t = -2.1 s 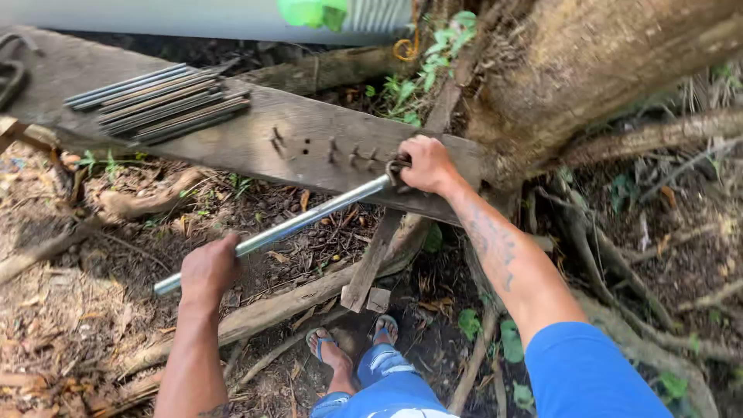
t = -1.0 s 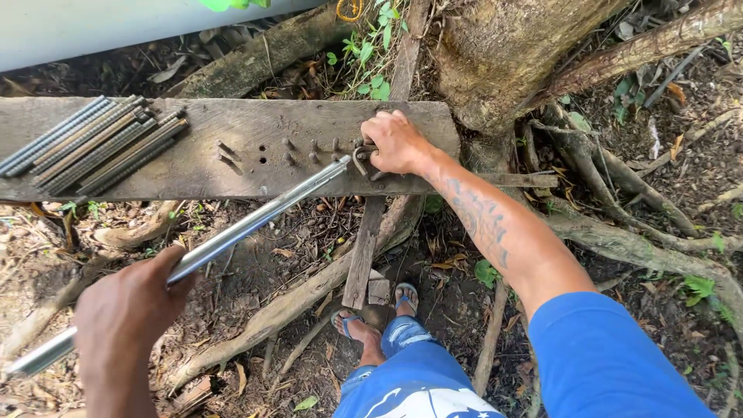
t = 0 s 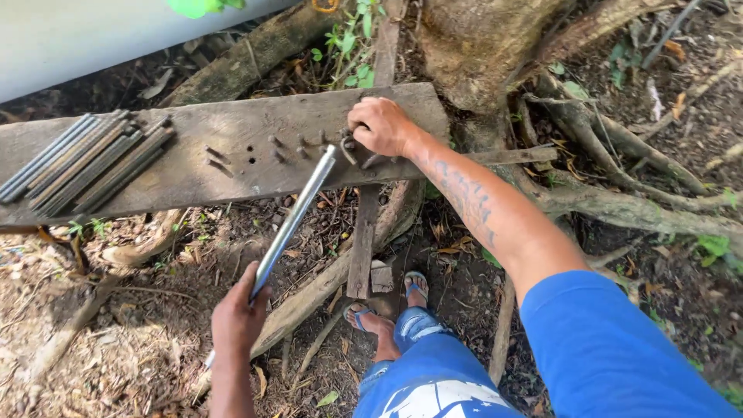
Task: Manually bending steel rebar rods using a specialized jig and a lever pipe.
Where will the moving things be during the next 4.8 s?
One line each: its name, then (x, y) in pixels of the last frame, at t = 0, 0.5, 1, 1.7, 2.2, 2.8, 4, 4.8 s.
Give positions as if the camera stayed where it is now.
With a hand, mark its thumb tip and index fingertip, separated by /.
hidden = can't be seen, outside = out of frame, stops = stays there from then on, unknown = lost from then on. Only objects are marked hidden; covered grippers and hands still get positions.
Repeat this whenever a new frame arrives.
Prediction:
shiny steel lever pipe: (281, 242) (338, 260) (337, 255) (342, 257) (355, 264) (358, 267) (360, 276) (319, 247)
rebar piece with hooked ends: (349, 142) (360, 138) (351, 140) (349, 144) (343, 144) (364, 143) (379, 140) (380, 141)
left hand: (269, 289)/(258, 266) (321, 344)/(303, 317) (324, 296)/(310, 274) (331, 293)/(317, 277) (341, 319)/(325, 290) (355, 334)/(337, 310) (349, 329)/(325, 308) (263, 309)/(259, 303)
right hand: (361, 132)/(362, 132) (374, 116)/(375, 125) (348, 122)/(367, 139) (355, 127)/(366, 141) (348, 127)/(363, 140) (420, 78)/(413, 98) (374, 261)/(370, 247) (345, 220)/(347, 217)

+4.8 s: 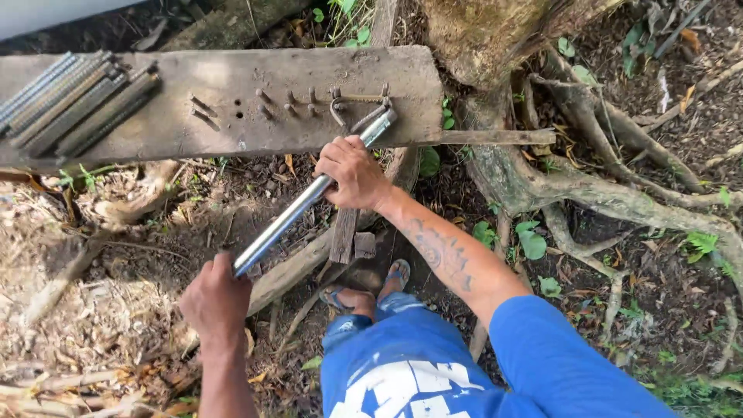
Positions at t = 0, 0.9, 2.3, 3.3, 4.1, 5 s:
shiny steel lever pipe: (293, 211) (295, 210) (313, 213) (293, 206) (316, 229) (293, 224)
rebar piece with hooked ends: (359, 100) (359, 99) (383, 122) (365, 101) (350, 101) (345, 115)
left hand: (235, 273)/(230, 267) (231, 256)/(226, 280) (226, 254)/(218, 270) (239, 301)/(206, 287) (290, 320)/(272, 317) (240, 311)/(220, 301)
right hand: (319, 183)/(320, 179) (317, 177)/(323, 175) (274, 212)/(286, 213) (282, 213)/(300, 208) (343, 172)/(338, 179) (334, 172)/(328, 181)

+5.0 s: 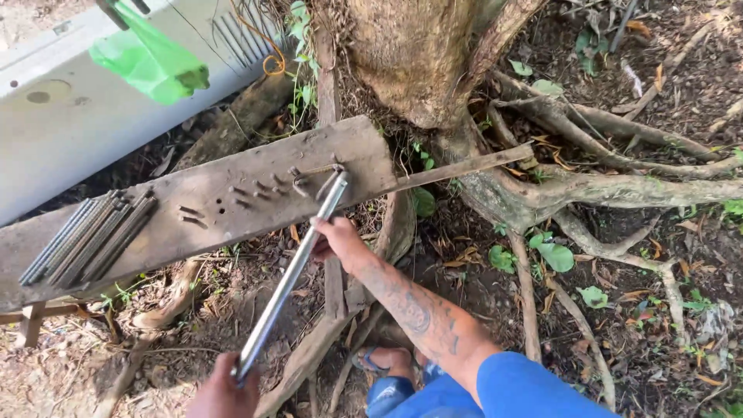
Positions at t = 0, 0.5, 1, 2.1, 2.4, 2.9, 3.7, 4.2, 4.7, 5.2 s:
shiny steel lever pipe: (290, 276) (305, 292) (361, 291) (377, 127) (386, 134) (380, 138) (368, 110) (375, 130) (424, 156) (410, 159)
rebar piece with hooked ends: (313, 173) (306, 182) (293, 198) (306, 178) (309, 179) (309, 181) (313, 154) (310, 166) (295, 180) (295, 180)
left hand: (259, 367)/(241, 361) (286, 394)/(279, 377) (424, 374)/(410, 374) (348, 153)/(337, 170) (340, 151)/(336, 169) (325, 159)/(337, 165) (323, 149)/(340, 148) (319, 167)/(335, 166) (413, 192)/(417, 197) (418, 194)/(421, 197)
right hand: (313, 222)/(310, 231) (313, 235)/(315, 241) (352, 238)/(352, 244) (344, 105)/(349, 119) (344, 99)/(344, 113) (330, 115)/(336, 122) (331, 103)/(340, 108) (329, 109)/(338, 117) (366, 159)/(379, 162) (372, 167)/(383, 160)

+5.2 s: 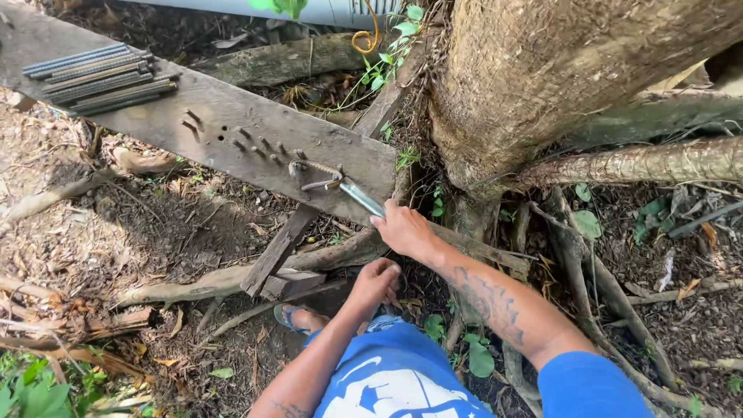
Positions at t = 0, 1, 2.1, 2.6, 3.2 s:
shiny steel lever pipe: (412, 236) (423, 252) (424, 245) (417, 229) (420, 224)
rebar piece with hooked ends: (317, 167) (317, 167) (318, 171) (320, 170) (260, 176)
left hand: (396, 267)/(399, 269) (440, 278)/(433, 285) (338, 190)/(334, 203) (341, 194)/(335, 203) (247, 186)/(272, 191)
right hand: (374, 217)/(391, 216) (468, 312)/(480, 311) (473, 299)/(485, 303) (462, 271)/(470, 268) (470, 266)/(482, 271)

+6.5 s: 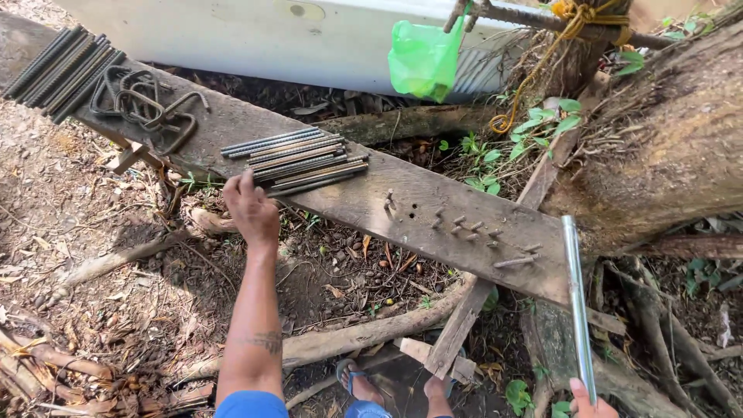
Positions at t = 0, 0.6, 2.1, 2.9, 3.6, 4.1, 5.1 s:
shiny steel lever pipe: (579, 319) (568, 339) (559, 311) (575, 324) (581, 325) (587, 322) (587, 327)
short straight rebar rod: hidden hidden (513, 240) (488, 233) (495, 232) (525, 238) (519, 239)
left hand: (255, 190)/(252, 169) (309, 189)/(304, 186) (486, 240)/(503, 214) (452, 240)/(458, 208) (465, 235)/(458, 202) (522, 235)/(526, 229) (524, 238)/(526, 239)
right hand: (572, 381)/(577, 405) (565, 380)/(564, 410) (588, 377)/(576, 385) (622, 390)/(612, 398) (629, 390)/(618, 398) (634, 389)/(620, 392) (636, 392)/(626, 395)

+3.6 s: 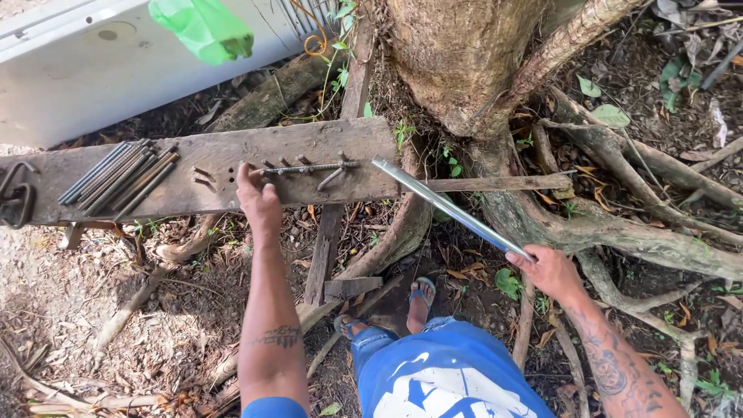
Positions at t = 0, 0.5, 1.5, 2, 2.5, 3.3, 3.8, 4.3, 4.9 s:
shiny steel lever pipe: (457, 214) (459, 209) (465, 213) (460, 215) (460, 206) (459, 188) (452, 182) (443, 180) (437, 182)
short straight rebar rod: (304, 170) (314, 164) (317, 167) (316, 171) (323, 170) (319, 172) (311, 173) stops
left hand: (266, 188)/(242, 162) (308, 163)/(309, 156) (323, 163)/(326, 163) (324, 170)/(328, 164) (324, 165)/(332, 162) (319, 169)/(327, 167) stops
right hand: (512, 258)/(522, 268) (512, 255)/(520, 262) (522, 256)/(531, 261) (518, 252)/(526, 257) (518, 241)/(531, 244) (518, 210)/(531, 204) (514, 201)/(529, 194) (504, 200)/(522, 193) (501, 204)/(520, 197)

